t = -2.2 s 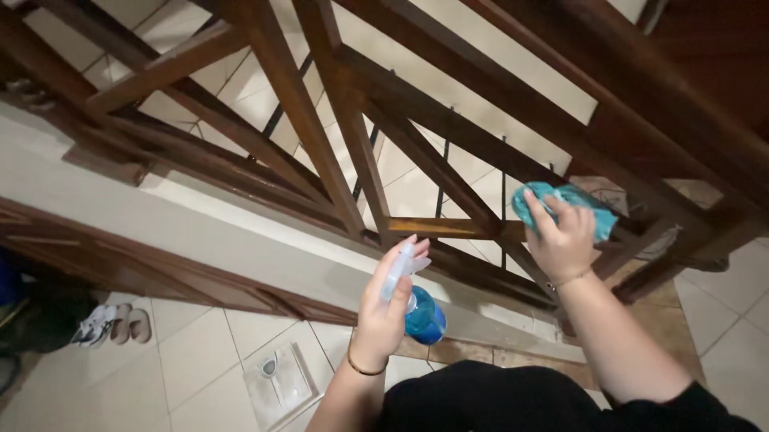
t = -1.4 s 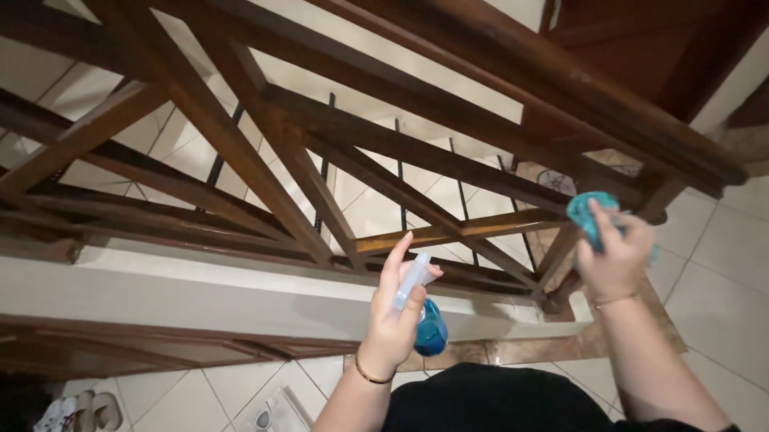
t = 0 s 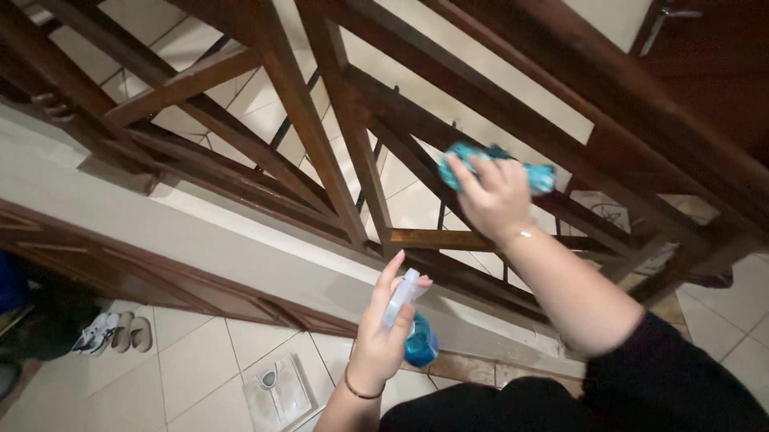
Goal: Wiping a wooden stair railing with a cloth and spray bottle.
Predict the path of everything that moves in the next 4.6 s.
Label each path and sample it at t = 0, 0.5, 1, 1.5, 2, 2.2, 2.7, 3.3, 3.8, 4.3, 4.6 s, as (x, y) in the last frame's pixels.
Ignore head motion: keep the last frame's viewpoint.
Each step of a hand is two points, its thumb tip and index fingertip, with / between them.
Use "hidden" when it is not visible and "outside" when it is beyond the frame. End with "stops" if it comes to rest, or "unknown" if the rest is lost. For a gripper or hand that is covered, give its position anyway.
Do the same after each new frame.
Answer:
teal cleaning cloth: (490, 168) (508, 236) (593, 272) (572, 283) (572, 263) (516, 254) (588, 257) (566, 254) (532, 254) (533, 252) (544, 255)
blue spray bottle: (415, 326) (422, 316) (447, 309) (466, 317) (445, 318) (424, 328) (428, 324) (464, 319) (462, 320) (452, 317) (448, 321)
left hand: (412, 301)/(399, 255) (418, 294)/(407, 249) (445, 289)/(437, 243) (475, 287)/(471, 250) (457, 292)/(453, 259) (434, 297)/(428, 264) (439, 288)/(434, 257) (481, 284)/(476, 255) (479, 282)/(471, 253) (464, 282)/(453, 252) (459, 283)/(449, 252)
right hand: (464, 182)/(447, 157) (489, 251)/(468, 229) (571, 279)/(562, 252) (557, 297)/(557, 266) (554, 269)/(558, 243) (499, 263)/(499, 236) (563, 258)/(574, 242) (542, 260)/(549, 240) (510, 261)/(514, 236) (516, 260)/(521, 236) (524, 253)/(532, 242)

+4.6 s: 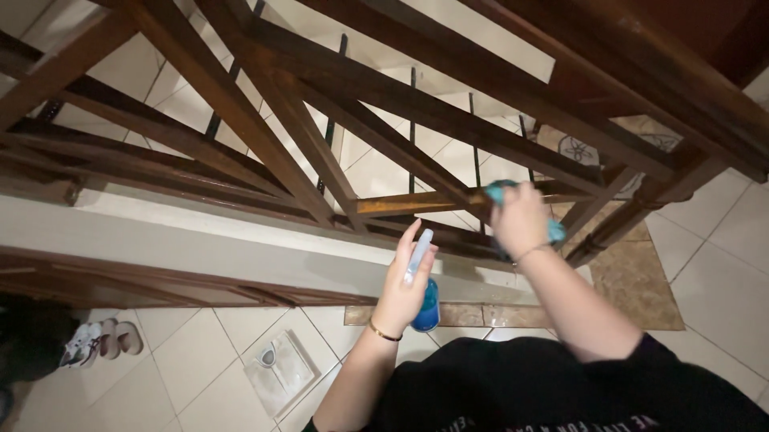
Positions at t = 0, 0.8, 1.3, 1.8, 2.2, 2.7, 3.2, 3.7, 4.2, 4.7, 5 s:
teal cleaning cloth: (517, 206) (468, 218) (456, 197) (470, 207) (452, 204) (431, 191) (404, 174) (454, 212) (400, 174) (420, 194) (380, 156)
blue spray bottle: (424, 294) (399, 301) (399, 300) (415, 282) (389, 295) (365, 308) (366, 316) (361, 318) (367, 313) (354, 321) (346, 325)
left hand: (431, 254)/(417, 222) (403, 262)/(390, 230) (402, 260)/(394, 232) (430, 234)/(420, 218) (395, 254)/(381, 222) (369, 266)/(352, 234) (372, 272)/(357, 240) (364, 278)/(349, 245) (373, 271)/(361, 238) (357, 281)/(342, 247) (344, 285)/(327, 250)
right hand: (496, 207)/(503, 195) (467, 195)/(472, 189) (466, 162)/(451, 169) (475, 175)/(453, 171) (452, 176)/(457, 175) (430, 172)/(433, 160) (402, 149)/(407, 138) (457, 190)/(462, 181) (400, 158)/(404, 139) (424, 171)/(428, 158) (379, 138)/(386, 117)

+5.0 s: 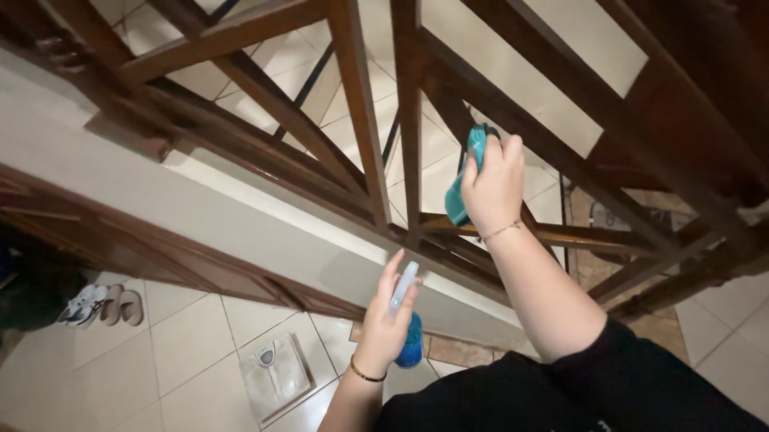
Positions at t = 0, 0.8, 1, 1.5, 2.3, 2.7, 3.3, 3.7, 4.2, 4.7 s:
teal cleaning cloth: (469, 174) (464, 173) (475, 194) (472, 194) (473, 139) (496, 169) (480, 140) (466, 116) (496, 159) (503, 171)
blue spray bottle: (408, 328) (398, 340) (397, 342) (393, 347) (406, 280) (416, 305) (437, 277) (441, 276) (431, 293) (432, 293)
left hand: (414, 288)/(400, 252) (403, 300)/(386, 264) (401, 301)/(384, 266) (397, 307)/(380, 270) (424, 279)/(397, 229) (432, 281)/(409, 232) (461, 278)/(435, 225) (463, 280)/(438, 228) (454, 281)/(427, 228) (450, 281)/(422, 233)
right hand: (472, 158)/(485, 139) (458, 169)/(465, 135) (476, 187)/(481, 157) (469, 176)/(467, 154) (441, 141)/(425, 127) (458, 187)/(445, 171) (440, 166)/(424, 143) (425, 141)/(408, 122) (464, 175)/(443, 160) (479, 184)/(456, 173)

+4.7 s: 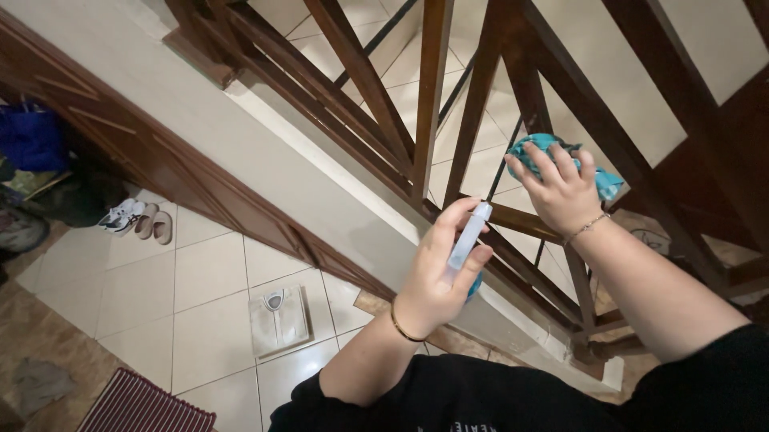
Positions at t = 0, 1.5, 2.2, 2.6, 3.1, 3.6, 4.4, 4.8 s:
teal cleaning cloth: (562, 162) (509, 204) (541, 68) (563, 126) (574, 203) (552, 158) (570, 235) (544, 249)
blue spray bottle: (470, 258) (490, 276) (441, 287) (440, 291) (450, 295) (458, 294) (448, 290) (443, 291)
left hand: (491, 249)/(473, 198) (501, 251)/(469, 184) (447, 260)/(421, 205) (443, 263)/(418, 207) (454, 260)/(463, 242) (462, 259)/(472, 245) (452, 254)/(462, 243) (449, 257)/(457, 246)
right hand: (532, 172)/(512, 155) (515, 180)/(510, 158) (502, 97)/(493, 64) (520, 162)/(507, 131) (545, 231)/(529, 202) (532, 184)/(512, 153) (547, 253)/(535, 219) (515, 262)/(514, 230)

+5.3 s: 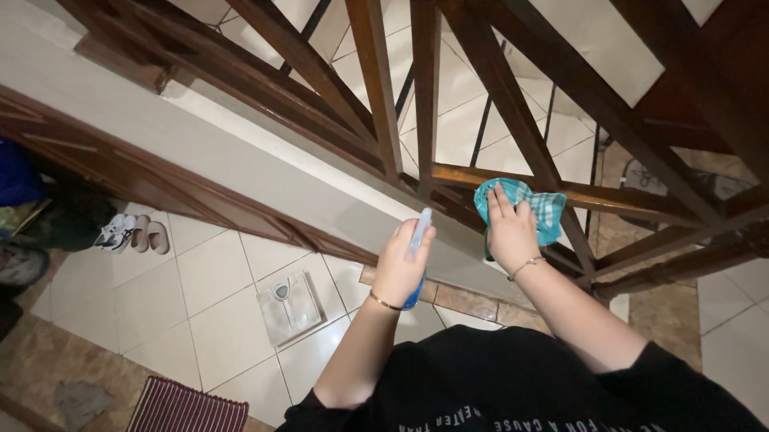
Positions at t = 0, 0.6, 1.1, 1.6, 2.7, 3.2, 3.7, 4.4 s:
teal cleaning cloth: (521, 210) (478, 200) (465, 203) (475, 212) (449, 182) (480, 198) (469, 197) (544, 192)
blue spray bottle: (415, 269) (405, 282) (398, 288) (401, 293) (405, 287) (416, 283) (429, 282) (466, 277)
left hand: (431, 231)/(425, 226) (419, 242)/(415, 236) (410, 250)/(406, 242) (415, 254)/(412, 244) (419, 246)/(417, 242) (427, 243)/(428, 234) (443, 241)/(442, 230) (485, 239)/(484, 231)
right hand: (497, 229)/(492, 193) (452, 205)/(454, 172) (471, 210)/(465, 189) (463, 212)/(455, 202) (456, 178)/(456, 170) (482, 206)/(482, 188) (456, 200)/(456, 188) (539, 202)/(536, 175)

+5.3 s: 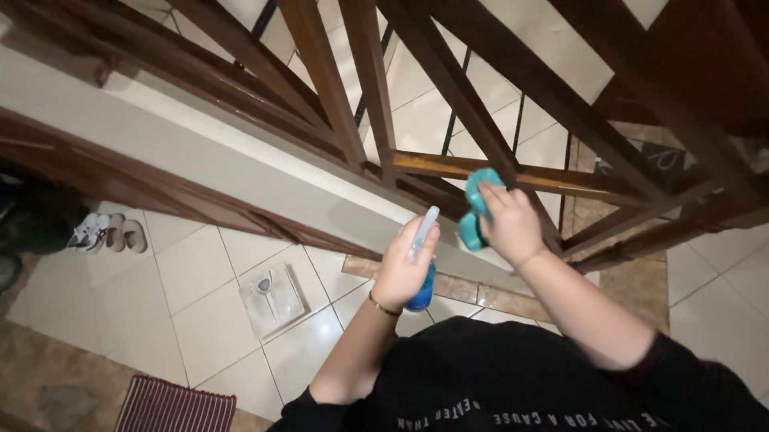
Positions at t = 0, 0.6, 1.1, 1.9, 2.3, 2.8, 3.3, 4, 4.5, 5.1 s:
teal cleaning cloth: (479, 206) (474, 199) (463, 233) (421, 206) (446, 211) (459, 217) (416, 206) (501, 245) (413, 205) (488, 237)
blue spray bottle: (421, 271) (404, 268) (395, 263) (364, 273) (366, 268) (377, 264) (385, 259) (392, 266) stops
left hand: (435, 233)/(435, 221) (420, 230)/(422, 222) (412, 224)/(410, 221) (377, 235)/(376, 228) (379, 233)/(378, 225) (392, 229)/(392, 222) (400, 224)/(400, 214) (407, 233)/(409, 229) stops
right hand: (484, 214)/(479, 186) (482, 201)/(480, 174) (465, 227)/(462, 207) (429, 204)/(428, 183) (449, 211)/(453, 198) (461, 219)/(465, 201) (424, 201)/(426, 187) (504, 245)/(509, 234) (418, 202)/(419, 178) (489, 237)/(490, 215)

